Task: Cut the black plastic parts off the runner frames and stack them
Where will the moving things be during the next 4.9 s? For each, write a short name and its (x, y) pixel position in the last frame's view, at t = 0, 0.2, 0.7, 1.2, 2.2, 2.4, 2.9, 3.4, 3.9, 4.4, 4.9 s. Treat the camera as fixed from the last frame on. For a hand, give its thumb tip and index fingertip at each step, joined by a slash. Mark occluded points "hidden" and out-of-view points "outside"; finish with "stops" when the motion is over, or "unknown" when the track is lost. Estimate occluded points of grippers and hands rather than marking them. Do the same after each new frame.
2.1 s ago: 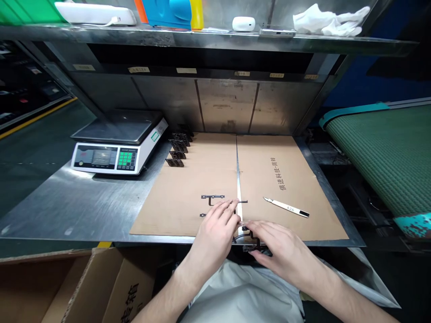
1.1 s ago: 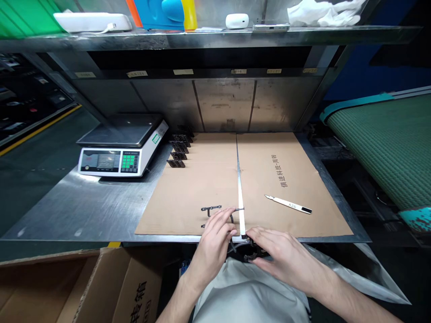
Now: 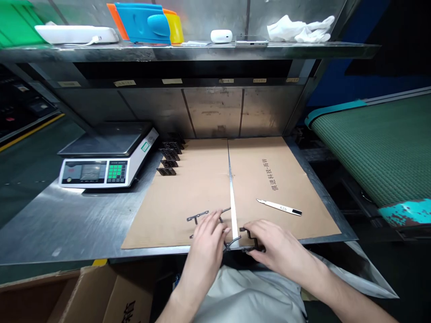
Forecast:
black plastic runner frame: (222, 231) (213, 233) (214, 229) (230, 239) (235, 240) (233, 240) (232, 239) (228, 242) (229, 244) (224, 241) (218, 226)
stack of black plastic parts: (252, 240) (257, 229) (262, 224) (254, 227) (252, 229) (247, 230) (247, 228) (245, 232) (244, 233) (245, 229) (236, 242)
left hand: (224, 230)/(228, 231) (209, 228)/(214, 225) (204, 231)/(208, 228) (232, 237)/(238, 227) (239, 248)/(245, 241) (232, 242)/(241, 231) (229, 238)/(233, 215) (225, 242)/(229, 221) (227, 242)/(231, 221) (220, 238)/(221, 214) (219, 223)/(214, 202)
right hand: (254, 251)/(241, 233) (257, 241)/(253, 216) (262, 232)/(261, 209) (255, 236)/(249, 214) (252, 239)/(251, 214) (246, 239)/(244, 217) (248, 236)/(246, 218) (246, 240)/(243, 221) (244, 239)/(239, 226) (244, 238)/(239, 221) (243, 251)/(230, 232)

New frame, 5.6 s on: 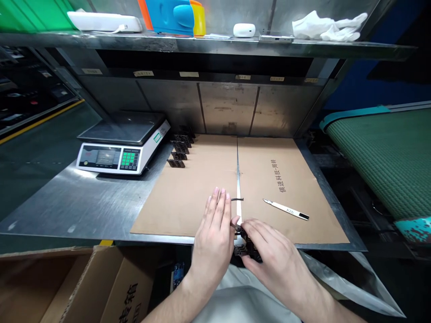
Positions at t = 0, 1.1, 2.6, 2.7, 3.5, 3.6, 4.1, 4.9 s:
black plastic runner frame: (234, 215) (224, 220) hidden hidden hidden hidden hidden hidden
stack of black plastic parts: (245, 243) (239, 253) outside outside (211, 217) (206, 210) (211, 203) (213, 204)
left hand: (235, 219)/(231, 195) (223, 227)/(224, 205) (356, 262)/(354, 267) unknown
right hand: (254, 249)/(238, 227) (246, 258)/(233, 238) outside outside (221, 222)/(218, 211) (215, 215)/(214, 204) (225, 204)/(224, 193) (225, 210)/(221, 200)

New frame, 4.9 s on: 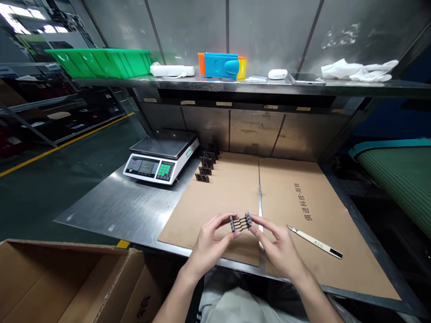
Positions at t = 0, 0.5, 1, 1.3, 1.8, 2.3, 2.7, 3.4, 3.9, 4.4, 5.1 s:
stack of black plastic parts: (240, 223) (237, 227) (224, 221) (211, 217) (224, 235) (233, 200) hidden hidden hidden hidden hidden
left hand: (238, 234)/(237, 218) (239, 234)/(232, 224) (227, 224)/(224, 224) (209, 230)/(201, 218) (218, 243)/(223, 226) (226, 213)/(220, 186) unknown
right hand: (253, 231)/(248, 219) (245, 243)/(244, 222) (226, 230)/(223, 214) (211, 227)/(208, 203) (234, 238)/(231, 220) (244, 216)/(251, 187) unknown

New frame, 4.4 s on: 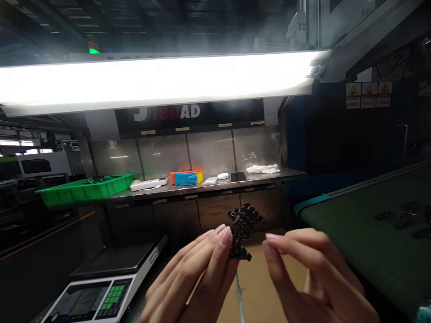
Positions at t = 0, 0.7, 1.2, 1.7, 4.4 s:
stack of black plastic parts: (242, 230) (247, 236) (240, 252) (238, 257) (254, 276)
left hand: (220, 272)/(235, 242) (225, 274)/(238, 247) (233, 257)/(223, 227) (232, 255)/(222, 232) (234, 291)/(232, 278)
right hand: (270, 245)/(269, 236) (258, 256)/(251, 241) (265, 261)/(263, 237) (261, 265)/(258, 243) (275, 277)/(258, 246)

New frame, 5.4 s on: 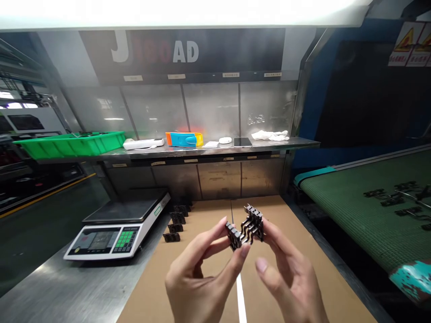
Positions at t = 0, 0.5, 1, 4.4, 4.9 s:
stack of black plastic parts: (245, 229) (240, 240) (198, 220) hidden (177, 231)
black runner frame with four parts: (401, 199) (401, 199) hidden (385, 194) (272, 273)
left hand: (239, 246)/(225, 222) (236, 260)/(216, 243) (225, 263)/(227, 262) unknown
right hand: (262, 254)/(259, 219) (232, 256)/(237, 228) (197, 230)/(201, 224) (393, 172)/(391, 181) (277, 259)/(267, 266)

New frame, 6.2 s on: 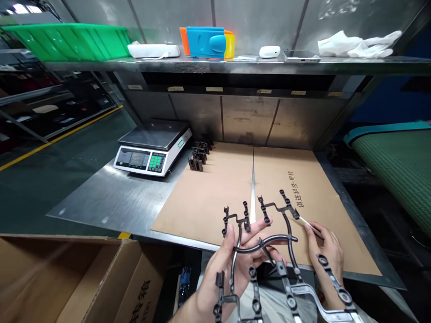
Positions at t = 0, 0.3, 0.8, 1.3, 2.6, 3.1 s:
white craft knife: (311, 228) (315, 226) (324, 231) (303, 250) (335, 247) (333, 252)
black runner frame with four parts: (264, 256) (268, 257) (270, 259) (268, 264) (272, 278) (277, 275)
left hand: (231, 221)/(272, 220) (237, 236)/(266, 222) (270, 278)/(273, 240) (269, 276)/(273, 236) (247, 227)/(286, 250) (257, 251)/(279, 244)
right hand: (307, 228)/(309, 225) (316, 228)/(316, 220) (329, 234)/(316, 220) (301, 255)/(293, 234) (332, 256)/(332, 236) (317, 251)/(305, 243)

